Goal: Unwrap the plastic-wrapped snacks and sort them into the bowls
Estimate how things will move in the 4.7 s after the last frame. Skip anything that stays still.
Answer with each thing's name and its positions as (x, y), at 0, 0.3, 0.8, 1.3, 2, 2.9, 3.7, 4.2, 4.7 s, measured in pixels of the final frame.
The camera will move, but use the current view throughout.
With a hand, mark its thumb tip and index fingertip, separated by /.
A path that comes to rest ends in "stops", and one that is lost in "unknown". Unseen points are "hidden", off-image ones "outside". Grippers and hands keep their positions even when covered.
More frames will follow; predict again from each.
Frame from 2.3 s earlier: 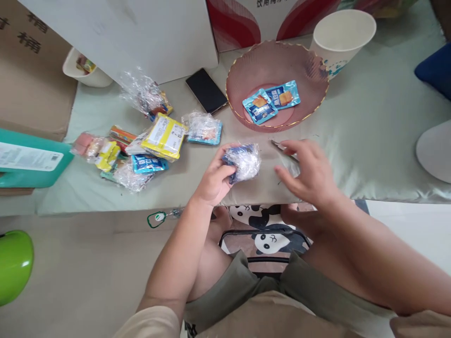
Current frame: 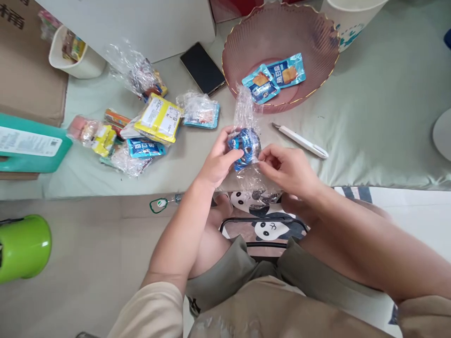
dark blue snack packets: (244, 148) (238, 145) (248, 153) (231, 164) (239, 158) (236, 165) stops
clear plastic wrap: (248, 146) (251, 154) (245, 158) (242, 173) (225, 155) (237, 160) (236, 172) (234, 168) (242, 166)
left hand: (246, 151)/(240, 130) (243, 147)/(231, 125) (242, 148)/(231, 153) (220, 143)/(215, 152) (180, 141)/(175, 141) (186, 150)/(184, 154) (195, 170)/(194, 178) (186, 130)/(191, 140) (172, 128)/(178, 146)
right hand: (260, 165)/(261, 161) (261, 158)/(263, 160) (238, 172)/(236, 179) (246, 162)/(247, 156) (255, 164)/(244, 141) (289, 147)/(282, 149) (275, 152)/(280, 155) (276, 128)/(274, 131) (304, 115)/(302, 122)

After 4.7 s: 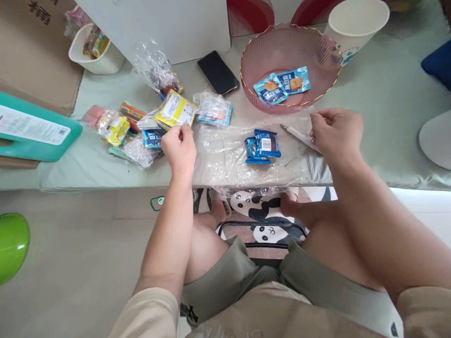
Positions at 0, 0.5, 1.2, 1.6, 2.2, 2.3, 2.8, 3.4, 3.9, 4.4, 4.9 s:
dark blue snack packets: (262, 147) (263, 146) (299, 120) (283, 88) stops
clear plastic wrap: (254, 158) (260, 159) (267, 163) (267, 163) (267, 163) (256, 157) (273, 171) (272, 171) (270, 165) (271, 162) (268, 163)
left hand: (189, 120)/(191, 138) (244, 152)/(250, 144) (262, 163)/(264, 151) (262, 166)/(264, 153) (246, 155)/(242, 138) (240, 149)/(237, 136) (221, 161)/(240, 150) (233, 179)/(238, 170) (221, 160)/(215, 175) (229, 167)/(230, 165) (223, 149)/(221, 155)
right hand: (309, 116)/(307, 122) (259, 160)/(253, 142) (307, 112)/(298, 116) unknown

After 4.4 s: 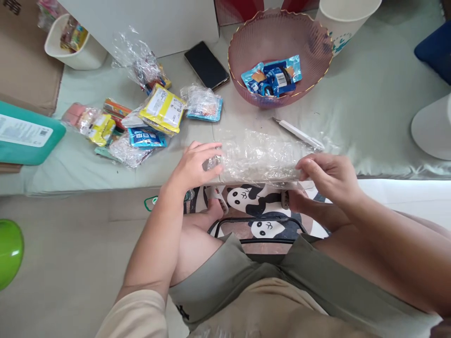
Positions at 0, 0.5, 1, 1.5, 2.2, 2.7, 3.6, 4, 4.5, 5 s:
clear plastic wrap: (261, 158) (257, 159) (258, 157) (261, 157) (276, 157) (269, 182) (268, 156) (264, 152) (262, 153) (263, 168)
left hand: (221, 164)/(222, 162) (214, 145)/(212, 152) (211, 148)/(205, 143) (216, 149)/(213, 147) (224, 174)/(232, 175) (230, 174)/(248, 172) (248, 178)/(249, 171) (248, 165)/(245, 165) (241, 159)/(237, 162) (240, 171)/(237, 181)
right hand: (297, 162)/(298, 175) (295, 156)/(302, 173) (303, 154)/(306, 166) (305, 152)/(317, 136) (289, 170)/(283, 171) (268, 209)/(265, 213) (277, 163)/(279, 172) (275, 157)/(277, 146) (275, 165)/(275, 146) (282, 169)/(295, 176)

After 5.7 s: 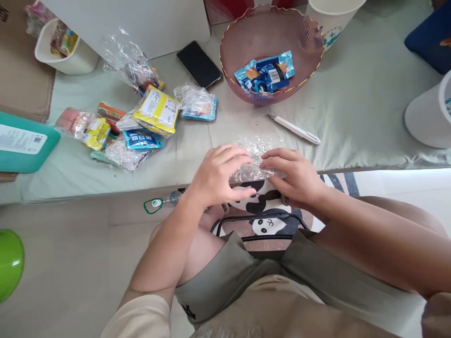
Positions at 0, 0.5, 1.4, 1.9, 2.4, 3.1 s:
clear plastic wrap: (255, 161) (252, 158) (256, 163) (268, 146) (288, 140) (291, 126)
left hand: (248, 178)/(244, 165) (235, 160)/(234, 151) (246, 164)/(252, 143) (268, 124)/(255, 132) (279, 110)/(265, 122) (293, 135)/(289, 131)
right hand: (270, 171)/(259, 168) (273, 152)/(274, 135) (264, 157)/(264, 145) (274, 141)/(278, 114) (291, 139)/(292, 113) (286, 131)/(283, 132)

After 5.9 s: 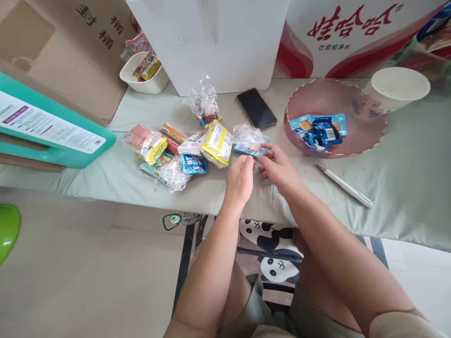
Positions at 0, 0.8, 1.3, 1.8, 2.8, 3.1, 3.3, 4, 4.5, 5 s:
white utility knife: (345, 186) (345, 186) (336, 185) (316, 181) (348, 182) stops
light blue snack packet: (251, 145) (284, 171) (293, 171) (298, 171) (307, 185) (290, 173) (280, 172) (307, 204) (298, 190) (312, 193)
clear plastic wrap: (249, 138) (287, 161) (288, 163) (296, 166) (303, 176) (306, 187) (288, 193) (289, 219) (299, 197) (301, 196)
left hand: (249, 157)/(254, 169) (289, 158)/(273, 153) (295, 163)/(277, 150) (295, 169)/(281, 150) (294, 182)/(297, 167) (278, 163)/(275, 155) (270, 159)/(262, 152) (300, 208)/(306, 176) (294, 192)/(288, 158) (307, 194)/(294, 193)
right hand: (257, 157)/(257, 147) (305, 199)/(304, 195) (336, 188)/(335, 189) (308, 185)/(302, 198) (315, 185)/(315, 180) (331, 196)/(329, 199) (320, 211)/(316, 216) (321, 179)/(321, 183) (332, 178)/(334, 186) (332, 177)/(318, 175)

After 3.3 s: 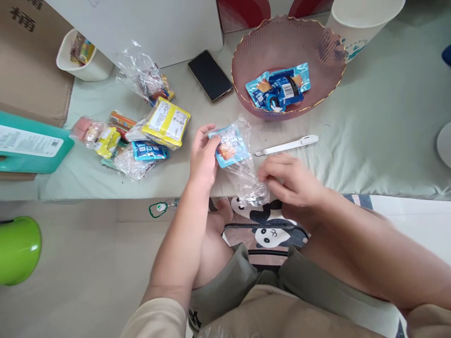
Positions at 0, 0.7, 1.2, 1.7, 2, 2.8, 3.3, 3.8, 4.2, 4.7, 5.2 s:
light blue snack packet: (230, 146) (249, 176) (244, 163) (245, 163) (242, 164) (250, 169) (250, 169) (250, 169) (250, 169) (250, 169) (246, 167)
clear plastic wrap: (243, 167) (246, 193) (254, 169) (248, 168) (224, 150) (220, 167) (227, 173) (228, 171) (229, 168) (234, 164) (232, 164)
left hand: (219, 134)/(214, 127) (250, 181)/(257, 146) (248, 166)/(239, 130) (254, 166)/(242, 167) (206, 150)/(202, 151) (194, 176)/(197, 159) (189, 171)/(180, 173) (238, 156)/(242, 140) (252, 155)/(263, 141) (240, 164)/(250, 145) (234, 168)/(242, 139)
right hand: (270, 181)/(266, 187) (273, 147)/(274, 152) (273, 144)/(281, 152) (260, 143)/(257, 143) (252, 168)/(235, 164) (270, 162)/(265, 170) (285, 154)/(281, 146) (273, 144)/(267, 137) (262, 152)/(254, 142) (270, 150)/(266, 131) (246, 172)/(241, 144)

